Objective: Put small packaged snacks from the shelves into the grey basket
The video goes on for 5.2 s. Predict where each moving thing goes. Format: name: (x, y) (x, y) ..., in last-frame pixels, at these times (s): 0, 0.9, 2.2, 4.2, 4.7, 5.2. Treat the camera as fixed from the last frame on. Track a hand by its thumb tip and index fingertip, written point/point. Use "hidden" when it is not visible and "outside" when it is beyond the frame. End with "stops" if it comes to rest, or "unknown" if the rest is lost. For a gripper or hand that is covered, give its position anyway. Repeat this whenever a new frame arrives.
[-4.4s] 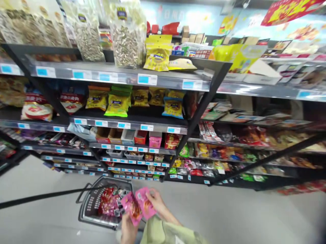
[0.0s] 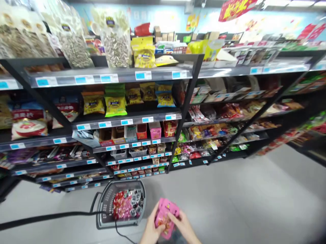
pink snack packet: (164, 219) (185, 152) hidden (158, 135) (158, 135) hidden
pink snack packet: (170, 214) (187, 150) hidden hidden hidden hidden
left hand: (167, 226)/(163, 201) (168, 152)/(165, 143) (154, 134)/(154, 129) outside outside outside
right hand: (169, 213)/(168, 213) (185, 152)/(181, 148) unknown

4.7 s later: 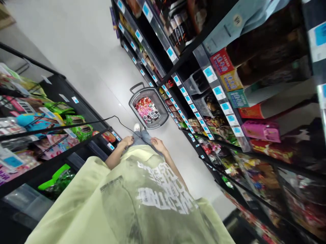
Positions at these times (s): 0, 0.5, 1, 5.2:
right hand: (153, 142)/(151, 140) (154, 135)/(154, 132) (149, 125)/(150, 121) (176, 147)/(169, 147)

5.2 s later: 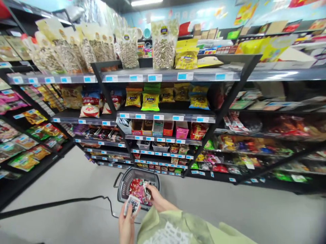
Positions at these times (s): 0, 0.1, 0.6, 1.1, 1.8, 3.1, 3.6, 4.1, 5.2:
black-and-white braised egg packet: (132, 205) (139, 217) (153, 217) (157, 220) (154, 224) (155, 217) (155, 215) (150, 213) (138, 234)
black-and-white braised egg packet: (147, 190) (155, 204) (164, 216) (170, 225) (171, 238) (172, 239) (170, 237) hidden (164, 213)
left hand: (132, 206)/(131, 202) (136, 208)/(135, 203) (152, 222)/(157, 220) (153, 227)/(165, 231) (162, 228)/(154, 212) (157, 224)/(154, 212) (157, 223)/(155, 209) (155, 220)/(147, 209) (138, 235)/(139, 232)
right hand: (146, 188)/(145, 194) (152, 190)/(150, 198) (158, 207)/(159, 217) (161, 214)/(163, 220) (161, 220)/(163, 224) (160, 224)/(156, 225) (159, 222)/(157, 222) unknown

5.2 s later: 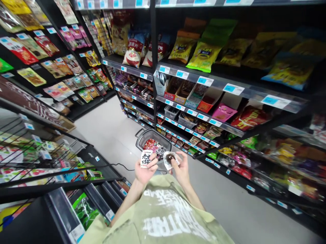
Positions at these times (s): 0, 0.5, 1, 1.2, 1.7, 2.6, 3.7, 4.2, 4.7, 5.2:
black-and-white braised egg packet: (146, 159) (148, 159) (149, 159) (148, 159) (150, 159) (155, 158) (147, 152) (142, 146) (141, 141) (147, 132)
black-and-white braised egg packet: (170, 159) (170, 160) (170, 161) (167, 162) (168, 163) (162, 159) (154, 148) (147, 140) (166, 136) (170, 112)
left hand: (147, 159)/(147, 158) (148, 159)/(149, 159) (149, 161)/(150, 158) (149, 161)/(151, 158) (150, 161)/(152, 159) (161, 164)/(156, 148) (153, 149)/(149, 145) (148, 142)/(146, 138) (145, 139)/(145, 137) (149, 131)/(146, 128)
right hand: (172, 159)/(175, 153) (167, 164)/(167, 154) (164, 165)/(168, 152) (162, 167)/(166, 156) (162, 168)/(165, 157) (161, 165)/(164, 152) (151, 160)/(157, 139) (148, 141)/(151, 137) (167, 135)/(168, 137) (171, 111)/(174, 112)

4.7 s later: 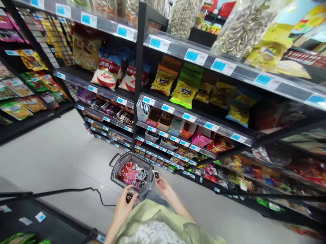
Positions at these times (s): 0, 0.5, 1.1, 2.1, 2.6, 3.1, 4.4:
black-and-white braised egg packet: (129, 197) (135, 179) (139, 163) (143, 169) (139, 167) (138, 165) (145, 158)
black-and-white braised egg packet: (156, 175) (155, 140) hidden hidden hidden hidden hidden
left hand: (136, 194)/(134, 187) (139, 179)/(133, 171) (143, 165)/(135, 160) (143, 166)/(143, 165) (137, 164)/(136, 165) (136, 163)/(134, 164) (142, 166)/(148, 164)
right hand: (158, 174)/(158, 175) (156, 140)/(158, 140) (144, 155)/(139, 162) (145, 167)/(142, 166) unknown

